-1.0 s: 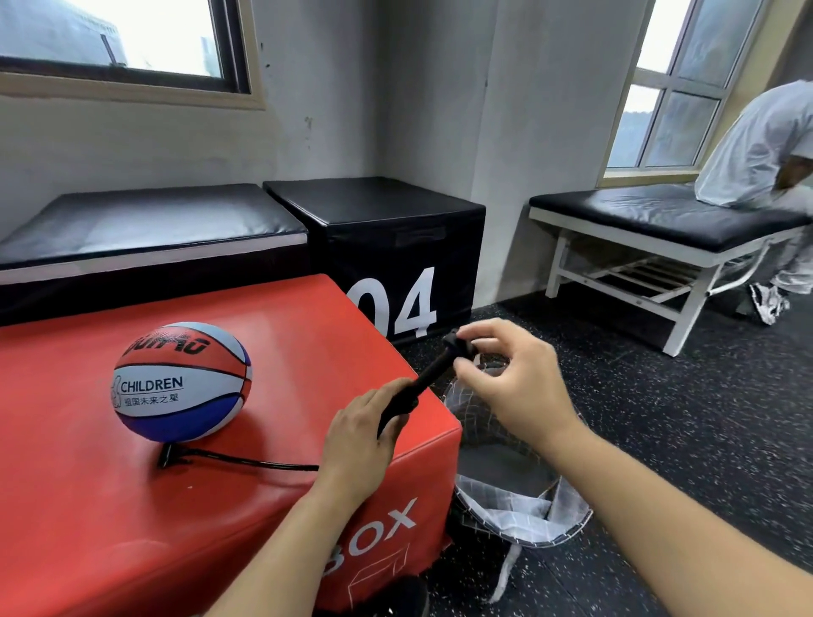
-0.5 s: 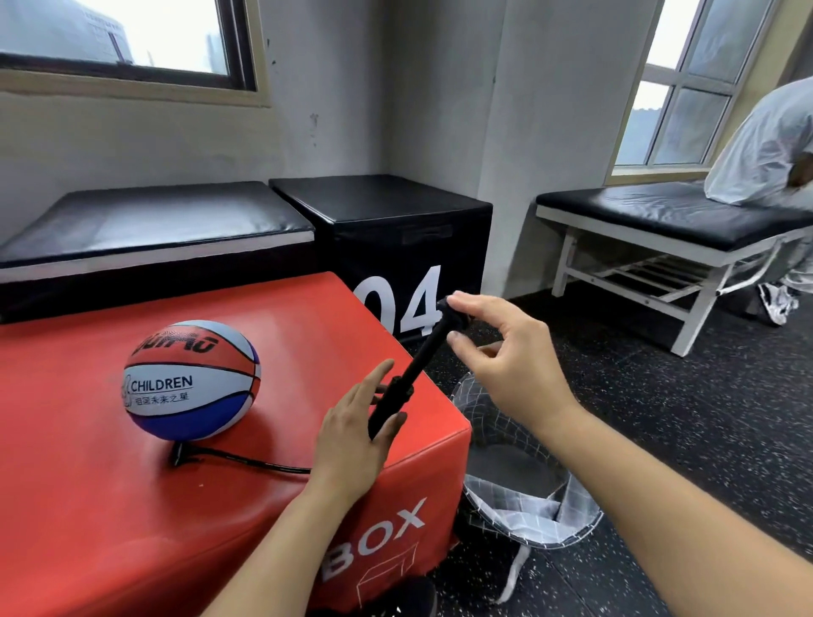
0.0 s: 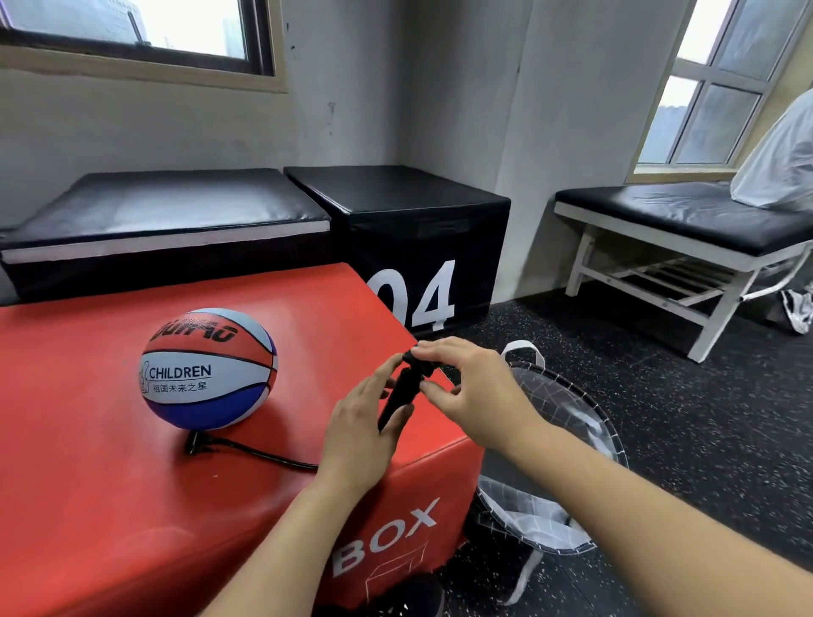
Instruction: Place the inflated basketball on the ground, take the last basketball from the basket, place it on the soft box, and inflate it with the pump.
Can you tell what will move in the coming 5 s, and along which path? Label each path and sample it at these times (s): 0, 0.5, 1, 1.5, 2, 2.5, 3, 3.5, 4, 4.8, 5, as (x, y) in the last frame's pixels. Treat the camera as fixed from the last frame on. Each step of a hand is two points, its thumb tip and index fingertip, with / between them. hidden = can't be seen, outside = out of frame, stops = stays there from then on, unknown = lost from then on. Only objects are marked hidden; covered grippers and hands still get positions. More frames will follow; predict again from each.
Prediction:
black hand pump with hose: (400, 394) (395, 371) (370, 388) (367, 380) (367, 380) (367, 380) (367, 380) (344, 453) (347, 443) (339, 470) (339, 470)
red, white and blue basketball: (208, 369) (208, 369) (208, 369) (208, 369) (208, 362) (175, 390) (183, 390) (175, 380) (173, 380) (151, 382) (150, 389)
left hand: (409, 403)/(398, 350) (389, 400)/(389, 362) (355, 393)/(355, 365) (184, 381)/(142, 342) (187, 377)/(149, 340) (130, 401)/(108, 351) (173, 391)/(170, 347) (185, 377)/(167, 334) (181, 377)/(159, 333) (196, 430)/(108, 347) (193, 436)/(98, 356)
right hand: (424, 381)/(411, 348) (407, 375)/(421, 313) (367, 397)/(365, 368) (234, 370)/(253, 313) (214, 382)/(239, 317) (212, 332)/(230, 328) (185, 403)/(192, 364) (202, 354)/(189, 343) (218, 329)/(206, 320) (231, 344)/(237, 315) (199, 405)/(214, 339)

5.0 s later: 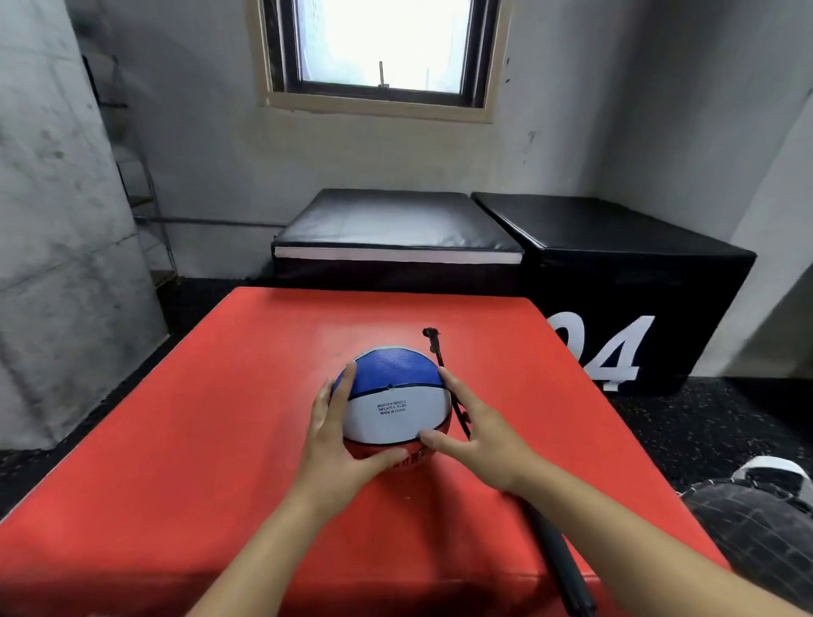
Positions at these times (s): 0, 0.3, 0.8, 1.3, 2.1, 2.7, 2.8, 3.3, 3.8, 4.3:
black hand pump with hose: (555, 550) (555, 550) (555, 550) (555, 550) (555, 550) (555, 550) (555, 550) (555, 550) (555, 550) (536, 544)
red, white and blue basketball: (390, 407) (371, 389) (209, 546) outside outside outside outside hidden hidden hidden
left hand: (413, 462)/(356, 364) (388, 441)/(318, 336) (227, 611)/(151, 400) outside outside outside outside outside outside/(361, 506) (447, 506)/(442, 459)
right hand: (419, 431)/(435, 368) (400, 411)/(425, 341) (294, 558)/(376, 395) outside outside outside outside outside (484, 579)/(480, 521) (525, 547)/(517, 493)

